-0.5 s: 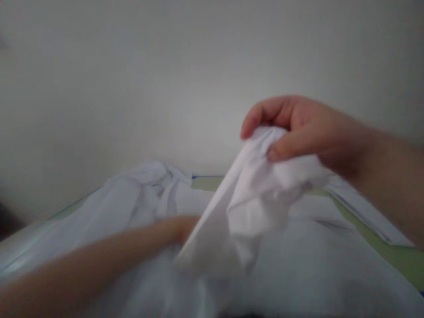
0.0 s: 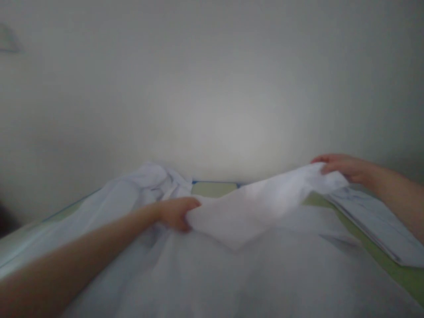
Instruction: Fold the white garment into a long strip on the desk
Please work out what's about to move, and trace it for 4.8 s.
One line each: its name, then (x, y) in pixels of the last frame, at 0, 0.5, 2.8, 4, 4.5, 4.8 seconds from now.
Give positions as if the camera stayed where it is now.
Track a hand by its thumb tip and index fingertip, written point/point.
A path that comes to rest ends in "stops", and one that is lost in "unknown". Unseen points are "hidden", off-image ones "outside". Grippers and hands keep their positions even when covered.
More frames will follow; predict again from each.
white long-sleeved shirt: (248, 252) (256, 248) (258, 254) (254, 240) stops
right hand: (320, 174)/(309, 168) (327, 211)/(322, 208) (331, 210)/(334, 213) (308, 199)/(310, 200) (309, 192)/(310, 194) (309, 196)/(310, 190)

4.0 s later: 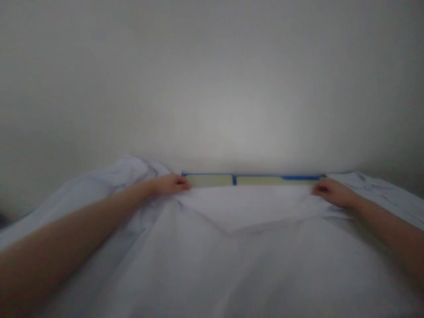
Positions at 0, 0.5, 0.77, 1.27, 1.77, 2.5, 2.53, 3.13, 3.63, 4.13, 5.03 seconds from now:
white long-sleeved shirt: (245, 243) (244, 239) (245, 241) (249, 247) (248, 253) (248, 258) (249, 258) (245, 256) (242, 260) (241, 262) (239, 266)
left hand: (188, 189)/(185, 191) (185, 183)/(178, 185) (189, 190)/(186, 184) (232, 224)/(229, 227) (225, 232)/(234, 226) (212, 245)/(223, 232) (212, 253)/(226, 233) (233, 228)/(232, 205) (196, 224)/(193, 203) (143, 204)/(142, 201) (165, 259)/(166, 231)
right hand: (313, 192)/(314, 192) (314, 183)/(316, 185) (314, 187)/(315, 180) (322, 205)/(321, 207) (335, 220)/(319, 206) (336, 222)/(325, 214) (335, 223)/(323, 212) (268, 214)/(266, 198) (302, 208)/(296, 199) (303, 210)/(298, 199) (310, 206)/(305, 194)

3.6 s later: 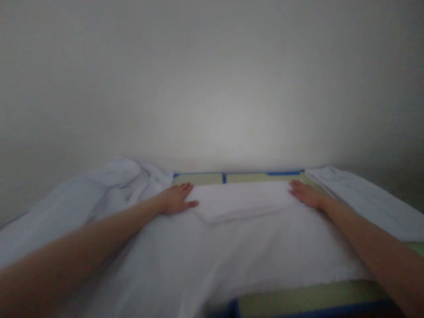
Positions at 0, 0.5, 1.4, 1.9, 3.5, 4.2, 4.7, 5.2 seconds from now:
white long-sleeved shirt: (235, 234) (234, 236) (232, 238) (232, 231) (227, 220) (234, 218) (237, 219) (234, 221)
left hand: (195, 204)/(193, 187) (148, 186)/(146, 184) (168, 230)/(169, 209) (193, 206)/(187, 189) outside (176, 304)/(187, 290) (243, 265)/(236, 260) (242, 279)/(240, 278)
right hand: (291, 193)/(288, 185) (293, 195)/(290, 185) (299, 191)/(296, 181) (300, 195)/(297, 185) (353, 247)/(337, 235) (353, 253)/(336, 241) (365, 250)/(357, 250) (294, 208)/(282, 197)

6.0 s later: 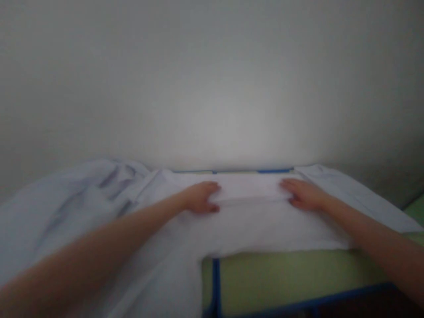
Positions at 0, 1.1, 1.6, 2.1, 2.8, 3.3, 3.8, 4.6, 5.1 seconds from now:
white long-sleeved shirt: (225, 216) (227, 199) (231, 216) (233, 219) (229, 204) (215, 219) (197, 256) (248, 203) (237, 194)
left hand: (218, 210)/(220, 191) (249, 232)/(247, 234) (229, 277)/(250, 274) unknown
right hand: (293, 201)/(281, 189) (320, 225)/(319, 229) (356, 245)/(355, 250) (321, 209)/(318, 203) (289, 206)/(280, 183) (297, 275)/(281, 251) outside (315, 175)/(309, 175) (253, 131)/(254, 131)

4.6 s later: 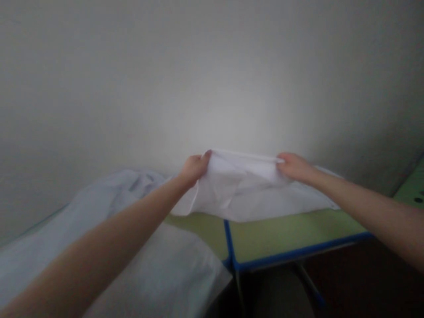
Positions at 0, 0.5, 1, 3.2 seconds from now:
white long-sleeved shirt: (242, 193) (233, 194) (230, 195) (235, 193)
left hand: (210, 152)/(208, 167) (199, 166)/(198, 172) (196, 202)/(196, 198) (185, 193)/(183, 187)
right hand: (278, 165)/(276, 167) (240, 144)/(241, 144) (235, 159)/(238, 155) (237, 168)/(242, 173)

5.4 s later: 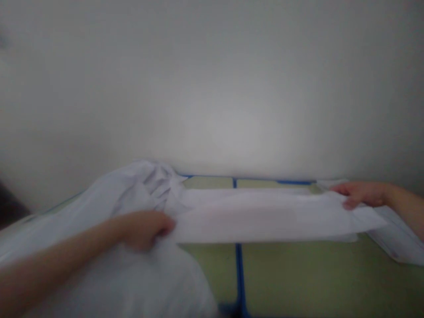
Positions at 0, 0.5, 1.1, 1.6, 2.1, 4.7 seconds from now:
left hand: (149, 240)/(159, 239) (241, 204)/(246, 201) (235, 195)/(236, 194) (233, 197)/(231, 193) (234, 203)/(236, 191) (175, 208)/(179, 197)
right hand: (346, 201)/(326, 196) (355, 231)/(331, 226) (349, 216)/(325, 206) (334, 219)/(325, 208) (328, 211)/(329, 208) (319, 203)/(323, 200)

